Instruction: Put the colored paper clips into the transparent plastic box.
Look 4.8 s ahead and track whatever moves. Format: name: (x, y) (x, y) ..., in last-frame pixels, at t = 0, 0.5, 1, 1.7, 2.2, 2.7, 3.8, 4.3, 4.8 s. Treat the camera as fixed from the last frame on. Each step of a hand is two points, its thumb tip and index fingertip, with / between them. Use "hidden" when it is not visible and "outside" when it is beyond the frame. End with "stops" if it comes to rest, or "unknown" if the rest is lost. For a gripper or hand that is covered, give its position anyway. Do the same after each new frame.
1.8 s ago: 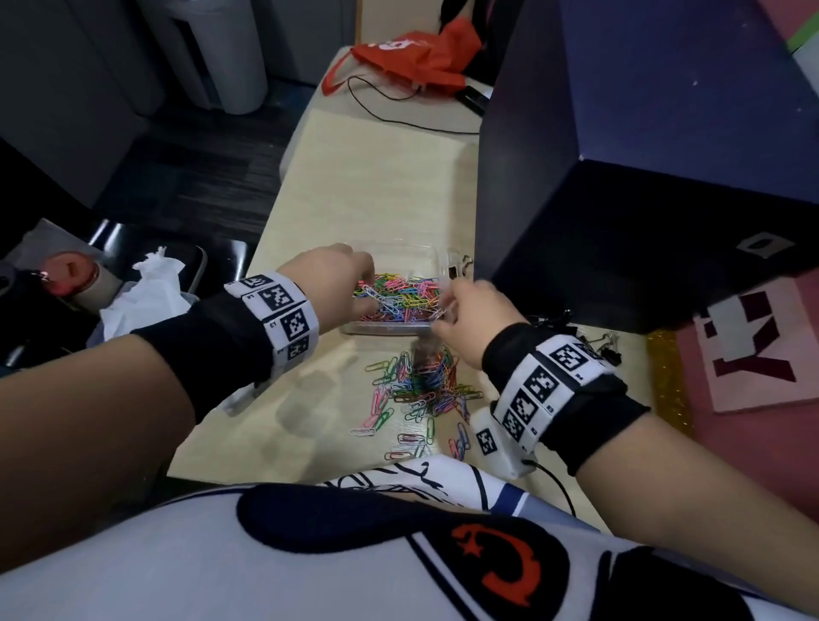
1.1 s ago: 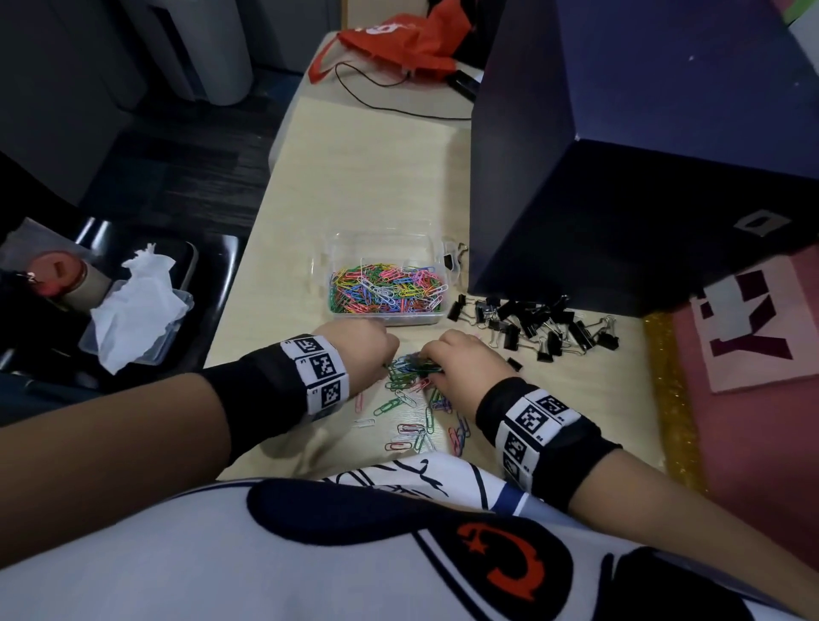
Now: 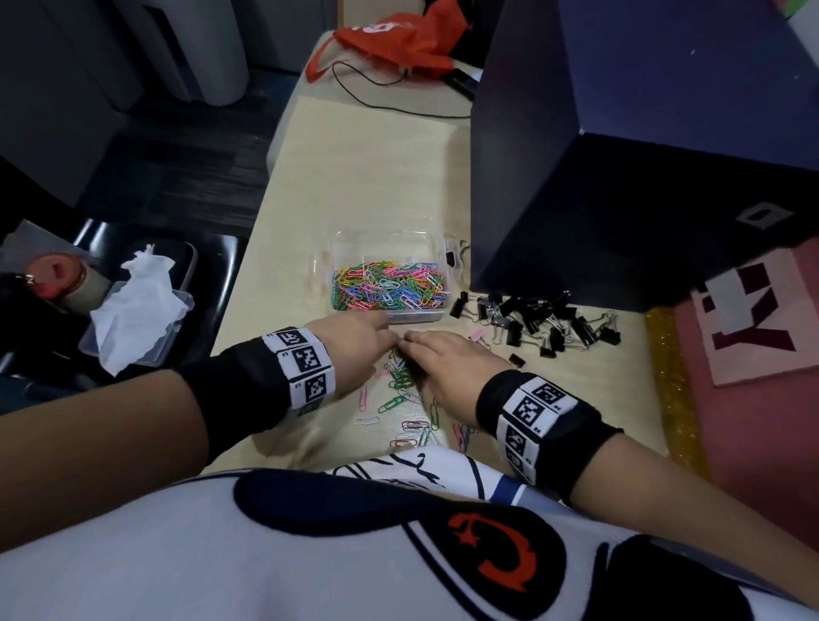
bunch of colored paper clips: (402, 373) (427, 390) (432, 379) (406, 280) hidden hidden hidden hidden hidden
bunch of colored paper clips: (407, 414) (407, 414) (407, 414) (407, 414) (407, 414) (407, 414) (420, 398) (419, 389) (405, 289)
left hand: (377, 362)/(397, 337) (373, 431)/(407, 368) (390, 375)/(395, 374) (374, 286)/(384, 264) (374, 304)/(379, 270) (414, 361)/(418, 352) (387, 405)/(396, 349) (379, 354)/(377, 354) (384, 287)/(385, 266)
right hand: (431, 374)/(399, 336) (445, 433)/(425, 356) (442, 377)/(436, 366) (428, 292)/(428, 266) (438, 297)/(417, 277) (452, 340)/(443, 308) (445, 394)/(412, 353) (461, 362)/(442, 351) (419, 285)/(421, 260)

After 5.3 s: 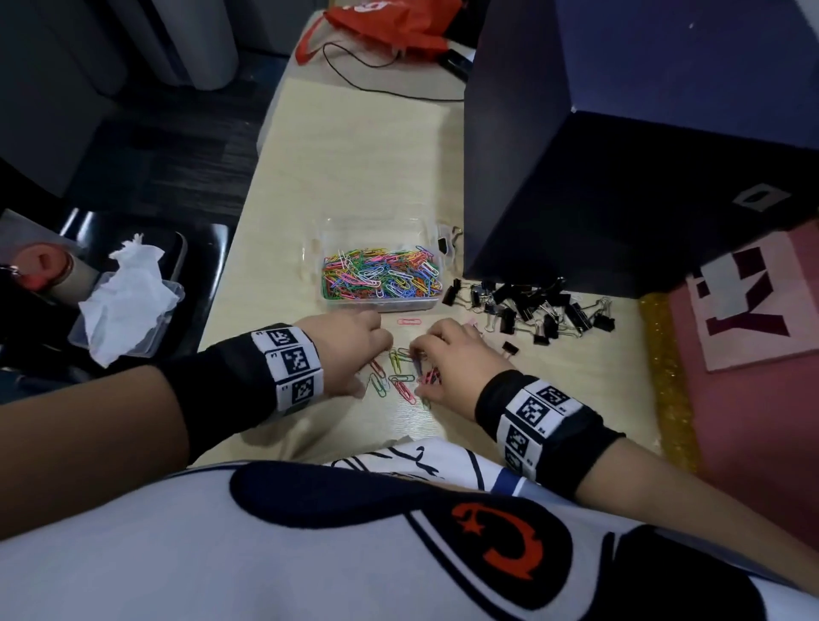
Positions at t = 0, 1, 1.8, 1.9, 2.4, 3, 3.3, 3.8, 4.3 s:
bunch of colored paper clips: (404, 366) (400, 266) hidden hidden hidden hidden hidden hidden hidden
bunch of colored paper clips: hidden (435, 371) (437, 365) (433, 365) (425, 360) (424, 272) hidden hidden hidden
left hand: (366, 392)/(386, 340) (372, 266)/(370, 260) (373, 357)/(361, 347) (374, 355)/(359, 345) (375, 341)/(372, 337) (380, 263)/(379, 260) (378, 336)/(368, 332) (355, 374)/(365, 347) (343, 351)/(359, 346)
right hand: (415, 388)/(413, 342) (418, 266)/(412, 252) (446, 373)/(433, 338) (444, 359)/(432, 342) (440, 363)/(423, 350) (416, 277)/(412, 252) (471, 371)/(469, 336) (391, 404)/(396, 348) (422, 353)/(409, 348)

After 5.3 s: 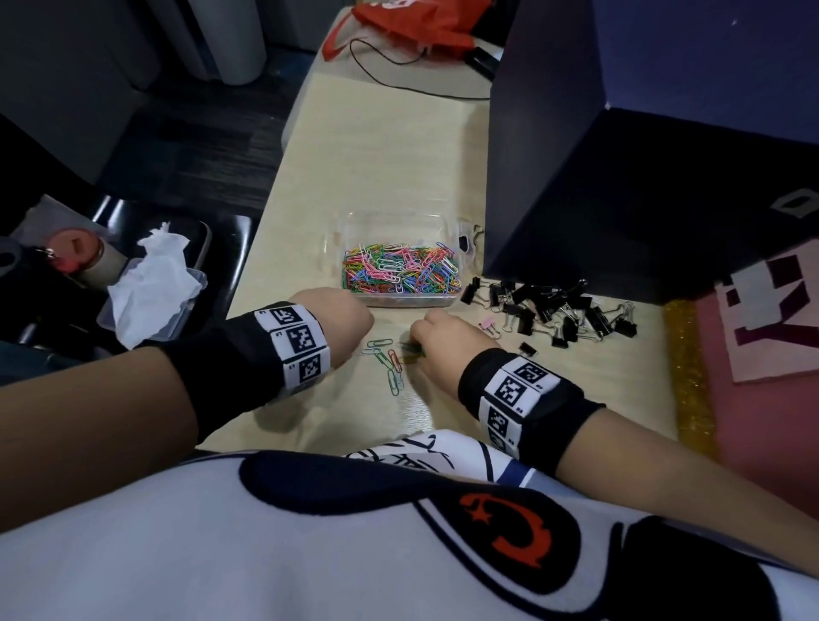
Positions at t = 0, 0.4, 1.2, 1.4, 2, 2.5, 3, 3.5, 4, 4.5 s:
bunch of colored paper clips: (413, 347) (427, 344) (433, 351) (417, 346) (432, 348) (429, 352) (437, 262) hidden hidden hidden
left hand: (338, 344)/(338, 343) (365, 331)/(370, 332) (372, 343)/(375, 336) (368, 336)/(366, 338) (366, 347)/(371, 340) (365, 343)/(366, 340) (394, 251)/(394, 239) (383, 354)/(381, 349) (377, 348)/(373, 347) (384, 262)/(378, 261)
right hand: (428, 352)/(414, 335) (437, 347)/(432, 333) (448, 348)/(439, 345) (432, 349)/(403, 328) (428, 352)/(438, 340) (441, 354)/(438, 346) (436, 280)/(432, 267) (399, 373)/(414, 343) (423, 352)/(422, 339) (432, 333)/(433, 336)

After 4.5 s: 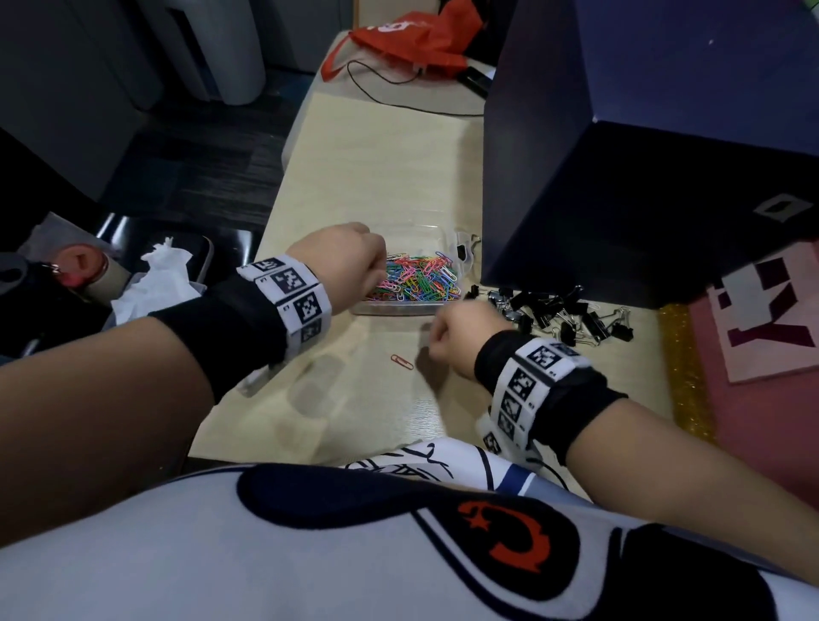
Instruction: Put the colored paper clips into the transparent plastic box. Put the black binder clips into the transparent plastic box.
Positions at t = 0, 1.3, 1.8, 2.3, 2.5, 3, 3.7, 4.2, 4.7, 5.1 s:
transparent plastic box: (403, 268) (403, 268) (403, 268) (403, 268) (402, 265) (393, 288) (376, 308) (370, 293) (363, 285) (389, 250)
black binder clip: (465, 251) (465, 251) (465, 251) (465, 251) (465, 251) (465, 251) (465, 251) (465, 251) (458, 249) (473, 315)
left hand: (385, 271)/(380, 270) (400, 308)/(408, 271) (402, 330)/(404, 263) (411, 332)/(411, 263) (410, 319)/(408, 251) (372, 263)/(362, 263) (334, 270)/(349, 261) (305, 278)/(307, 280) (300, 285)/(297, 292) (351, 277)/(347, 296)
right hand: (433, 339)/(434, 342) (428, 314)/(426, 270) (423, 323)/(437, 270) (429, 326)/(431, 288) (428, 304)/(438, 271) (434, 311)/(448, 310) (481, 315)/(487, 299) (493, 326)/(493, 304) (454, 294)/(448, 258) (497, 359)/(464, 318)

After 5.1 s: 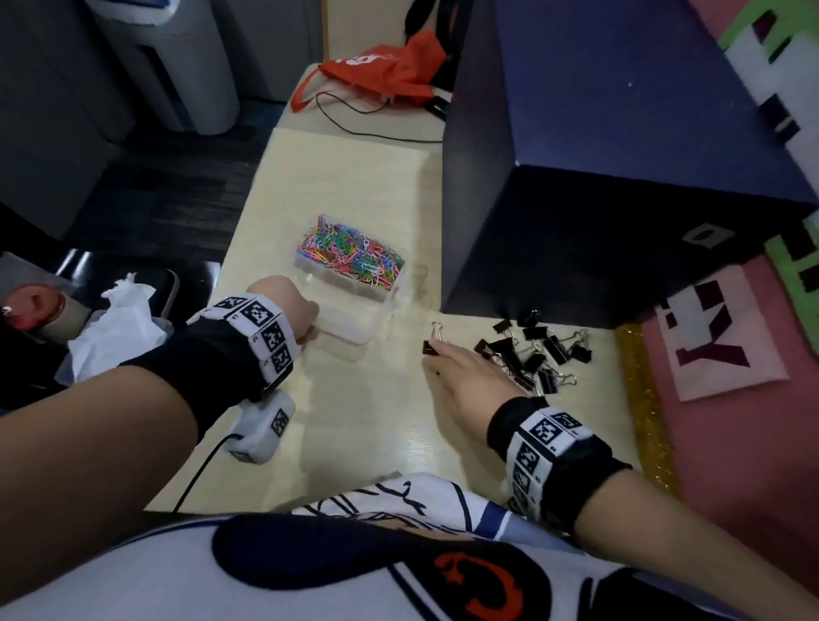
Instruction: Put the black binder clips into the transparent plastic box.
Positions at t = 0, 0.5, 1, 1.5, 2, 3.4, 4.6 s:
transparent plastic box: (348, 282) (366, 277) stops
black binder clip: (431, 344) (445, 354) hidden hidden hidden hidden hidden
black binder clip: hidden hidden (481, 364) (480, 361) (403, 304) (366, 292) (366, 292)
black binder clip: hidden hidden (434, 371) (415, 360) (346, 293) (335, 294) (335, 294)
left hand: (308, 311)/(305, 331) (415, 367)/(422, 327) (399, 381)/(417, 356) (380, 375)/(398, 364) (340, 300)/(349, 286) (352, 381)/(361, 363) (355, 376)/(370, 368)
right hand: (457, 387)/(424, 347) (489, 374)/(497, 338) (469, 405)/(483, 354) (475, 364)/(469, 361) (395, 280)/(402, 282) (461, 350)/(461, 351) (464, 396)/(446, 366)

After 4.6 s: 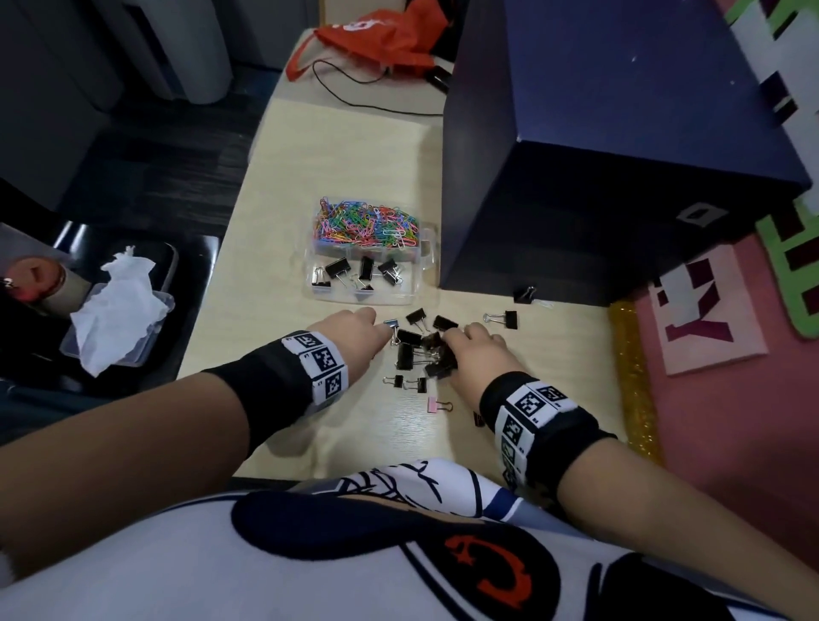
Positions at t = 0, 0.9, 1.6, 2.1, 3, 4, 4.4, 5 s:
black binder clip: (443, 355) (449, 341) (413, 273) (403, 281) (403, 281) hidden hidden hidden
black binder clip: (445, 324) (445, 324) (445, 324) (445, 324) (437, 332) (413, 268) hidden hidden
black binder clip: hidden (435, 340) (435, 340) (435, 340) (435, 340) (435, 340) (413, 347) (408, 265)
black binder clip: hidden hidden hidden (364, 335) (364, 356) (351, 308) (351, 326) (363, 284)
left hand: (356, 349)/(371, 341) (394, 356)/(418, 334) (373, 334)/(378, 325) (367, 263)/(376, 251) (348, 349)/(359, 337) (333, 333)/(347, 322) (335, 328)/(343, 318) (363, 295)/(359, 276)
right hand: (461, 368)/(444, 340) (465, 360)/(452, 349) (409, 282)/(405, 265) (491, 398)/(501, 384) (454, 360)/(436, 329) (411, 279)/(415, 257) (430, 366)/(406, 344) (408, 275)/(405, 258)

